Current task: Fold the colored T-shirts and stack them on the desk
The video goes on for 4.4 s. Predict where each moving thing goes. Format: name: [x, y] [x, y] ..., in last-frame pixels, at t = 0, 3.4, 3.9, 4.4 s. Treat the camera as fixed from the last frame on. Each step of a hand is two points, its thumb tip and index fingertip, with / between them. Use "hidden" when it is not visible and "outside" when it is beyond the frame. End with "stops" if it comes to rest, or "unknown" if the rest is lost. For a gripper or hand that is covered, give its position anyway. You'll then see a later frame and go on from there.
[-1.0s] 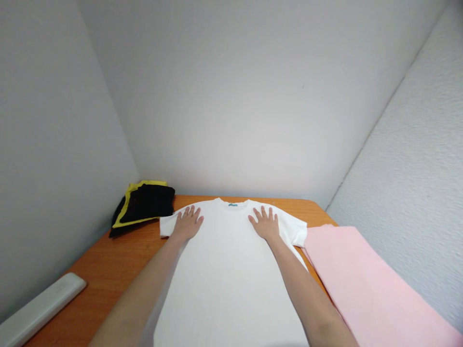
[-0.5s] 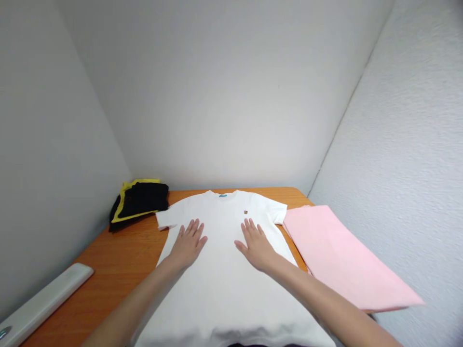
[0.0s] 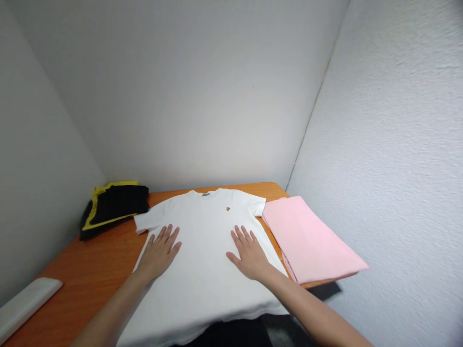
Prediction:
white T-shirt: [205, 249] [206, 257] [215, 255] [211, 250]
right hand: [227, 254]/[231, 232] [206, 204]/[206, 200] [213, 206]/[217, 197] [208, 208]/[212, 196]

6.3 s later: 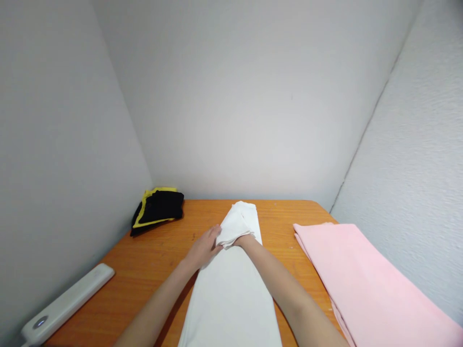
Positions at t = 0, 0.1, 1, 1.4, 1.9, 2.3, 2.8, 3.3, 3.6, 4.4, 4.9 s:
white T-shirt: [231, 270] [232, 271] [242, 272] [242, 272] [242, 272] [242, 272] [245, 316] [239, 266] [243, 266] [238, 288] [238, 300]
left hand: [220, 248]/[222, 231] [220, 248]/[225, 234] [221, 262]/[230, 246] [230, 258]/[231, 240] [209, 339]/[225, 295] [194, 346]/[222, 339] outside/[198, 342] [223, 222]/[220, 219] [238, 273]/[238, 253] [239, 295]/[234, 279] [235, 245]/[225, 246]

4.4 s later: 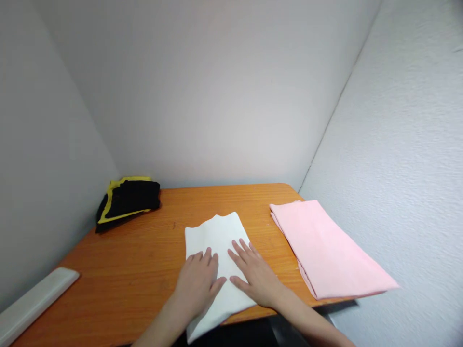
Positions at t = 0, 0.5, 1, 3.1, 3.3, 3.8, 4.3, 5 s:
white T-shirt: [221, 265] [222, 276] [269, 271] [323, 251] stops
black T-shirt with heart print: [132, 197] [132, 197] [132, 197] [132, 197] [134, 196] [133, 192] [211, 252] [200, 256]
left hand: [222, 271]/[217, 258] [217, 228]/[207, 230] [245, 211]/[236, 214] [160, 207]/[155, 193] [148, 204]/[147, 200] [147, 193]/[142, 194] [185, 270]/[196, 268] [225, 264]/[219, 265]
right hand: [231, 280]/[227, 252] [258, 285]/[271, 279] [313, 271]/[322, 276] unknown

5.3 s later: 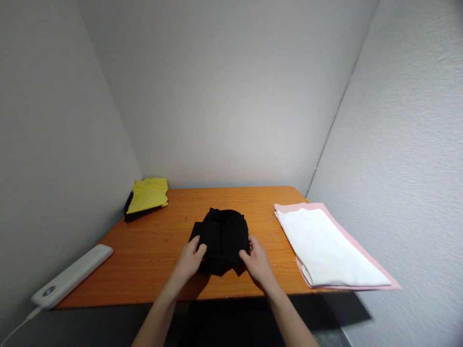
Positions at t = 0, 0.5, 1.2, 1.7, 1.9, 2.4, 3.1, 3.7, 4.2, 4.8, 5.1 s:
black T-shirt with heart print: [221, 241] [233, 309] [221, 266] [221, 244] [221, 243] [219, 244] [221, 245] [223, 245] [226, 252] [208, 257] [206, 260]
left hand: [206, 244]/[209, 244] [142, 252]/[147, 259] [211, 228]/[211, 218] [213, 212]/[213, 203] [213, 210]/[213, 202] [214, 216]/[218, 206] [205, 249]/[205, 232] [289, 300]/[278, 277] [268, 288]/[272, 277] [174, 284]/[174, 287] [168, 285]/[170, 286]
right hand: [242, 250]/[241, 243] [333, 259]/[326, 244] [233, 222]/[236, 213] unknown

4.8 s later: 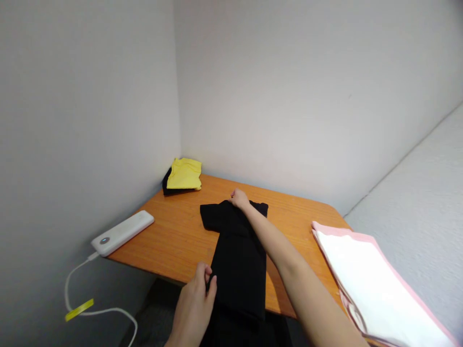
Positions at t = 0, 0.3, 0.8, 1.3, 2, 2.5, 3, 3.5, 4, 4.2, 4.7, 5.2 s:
black T-shirt with heart print: [240, 255] [238, 258] [241, 258] [243, 255] [242, 251] [242, 258] [241, 260] [249, 257] [249, 257] [249, 257] [256, 271] [250, 254]
left hand: [215, 275]/[213, 278] [209, 274]/[209, 276] [213, 278]/[214, 280] [215, 283]/[215, 286] [209, 209]/[203, 211] [235, 202]/[231, 203] [240, 207]/[240, 213] [248, 234]/[249, 221] [224, 303]/[241, 253] [212, 324]/[242, 268] [235, 277]/[237, 284] [234, 242]/[229, 234]
right hand: [233, 199]/[233, 196] [227, 198]/[230, 195] [234, 206]/[238, 203] [224, 202]/[222, 200] [225, 230]/[236, 214] [224, 231]/[240, 214] [227, 234]/[236, 219] [215, 337]/[210, 277] [279, 339]/[259, 283] [286, 327]/[256, 293] [296, 289]/[288, 298] [270, 241]/[275, 243]

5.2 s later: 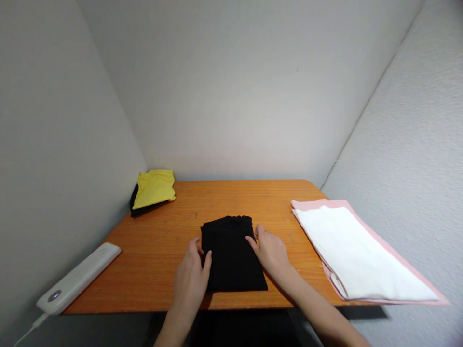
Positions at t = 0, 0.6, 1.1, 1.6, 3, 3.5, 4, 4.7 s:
black T-shirt with heart print: [231, 255] [228, 249] [237, 253] [265, 269] [338, 226] stops
yellow T-shirt: [154, 188] [154, 188] [154, 188] [154, 188] [154, 188] [158, 182] [218, 244] [202, 255]
left hand: [208, 251]/[204, 242] [227, 255]/[222, 231] unknown
right hand: [249, 236]/[255, 236] [229, 258]/[234, 233] [246, 275]/[253, 244] [292, 276]/[291, 270] unknown

